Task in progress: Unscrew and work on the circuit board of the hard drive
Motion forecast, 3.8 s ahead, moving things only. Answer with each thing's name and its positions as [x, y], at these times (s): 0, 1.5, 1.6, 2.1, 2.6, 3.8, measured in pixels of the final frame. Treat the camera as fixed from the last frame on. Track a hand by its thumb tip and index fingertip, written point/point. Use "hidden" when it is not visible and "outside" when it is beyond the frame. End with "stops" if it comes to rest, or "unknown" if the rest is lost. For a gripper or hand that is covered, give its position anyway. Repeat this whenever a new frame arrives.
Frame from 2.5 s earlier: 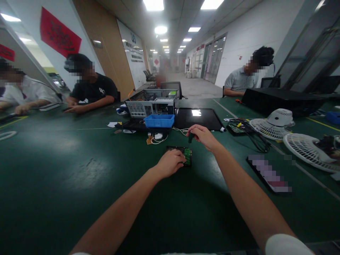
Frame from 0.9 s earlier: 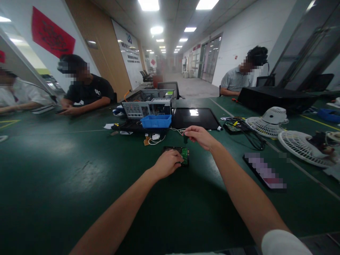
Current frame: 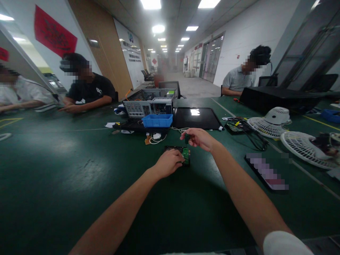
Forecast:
green-handled screwdriver: [187, 141] [186, 140] [186, 140] [189, 140] [189, 140] [201, 151]
left hand: [182, 164]/[185, 161] [182, 164]/[185, 161] [182, 164]/[185, 161] [182, 164]/[185, 161] [181, 164]/[185, 161] [181, 167]/[184, 145]
right hand: [186, 132]/[183, 134] [186, 132]/[186, 134] [185, 132]/[184, 132] [187, 131]/[190, 134] [188, 131]/[186, 136] [206, 154]/[204, 150]

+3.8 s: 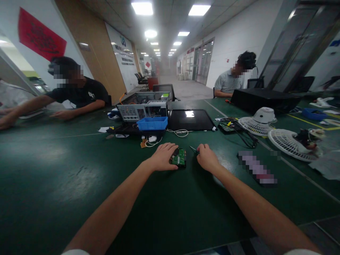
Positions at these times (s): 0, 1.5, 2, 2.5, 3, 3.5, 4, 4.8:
green-handled screwdriver: [195, 151] [201, 158] [201, 158] [201, 158] [200, 155] [199, 151] [199, 152] [201, 150]
black hard drive: [176, 158] [133, 167] [135, 171] [137, 177] [95, 174] [82, 162] [70, 150] [177, 169]
green circuit board: [181, 157] [134, 161] [142, 160] [143, 162] [98, 162] [93, 160] [89, 158] [89, 158]
left hand: [177, 168]/[179, 146] [135, 178]/[124, 155] [122, 156]/[132, 161] [125, 166]/[150, 167] [83, 166]/[104, 163] unknown
right hand: [201, 154]/[198, 150] [139, 149]/[136, 155] [140, 156]/[141, 149] [141, 145]/[140, 153] [179, 141]/[180, 143] [194, 154]/[199, 148] [199, 153]/[197, 149] [196, 151]/[195, 150]

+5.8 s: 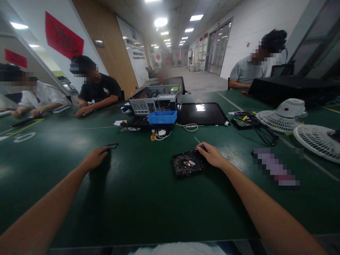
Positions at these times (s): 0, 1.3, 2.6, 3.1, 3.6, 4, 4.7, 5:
green circuit board: [110, 147] [87, 145] hidden hidden [123, 144] [140, 144] [138, 137] [137, 135]
left hand: [106, 152]/[107, 147] [84, 148]/[81, 150] [127, 146]/[126, 149] [84, 158]/[80, 161] [124, 147]/[122, 149] [143, 149]/[141, 152] [132, 133]/[133, 134] [137, 134]/[139, 134]

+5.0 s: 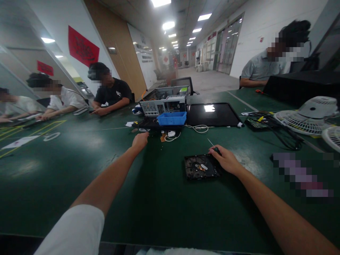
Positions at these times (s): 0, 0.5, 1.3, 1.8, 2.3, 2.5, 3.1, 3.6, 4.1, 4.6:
green-handled screwdriver: [216, 149] [216, 149] [218, 147] [219, 146] [225, 142] [224, 141] [222, 143] [218, 145] stops
black hard drive: [201, 167] [201, 167] [201, 167] [201, 167] [206, 167] [207, 167] [202, 155] stops
green circuit board: [148, 136] [154, 144] [180, 146] [201, 147] [210, 145] [210, 146] [209, 150] [208, 154] stops
left hand: [148, 136]/[149, 135] [149, 146]/[152, 145] [166, 137]/[166, 141] [197, 145]/[196, 147] [208, 182]/[204, 147] [207, 184]/[206, 148] [202, 157]/[202, 150] [203, 163]/[202, 162] [206, 170]/[205, 159] [206, 170]/[204, 158]
right hand: [211, 150]/[210, 151] [211, 150]/[210, 151] [213, 147]/[212, 149] [211, 145]/[210, 144] [217, 141]/[219, 141] [216, 141]/[217, 141] [216, 143]/[216, 135] [213, 148]/[211, 140] [212, 147]/[212, 141] [211, 149]/[213, 145]

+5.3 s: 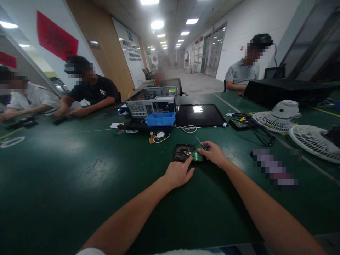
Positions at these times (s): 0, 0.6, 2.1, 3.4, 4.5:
left hand: [194, 169]/[192, 156] [194, 169]/[192, 156] [193, 167]/[193, 157] [164, 147]/[164, 148] [186, 148]/[185, 143]
right hand: [198, 149]/[200, 145] [198, 149]/[200, 145] [199, 149]/[201, 145] [199, 149]/[201, 146] [203, 143]/[205, 140]

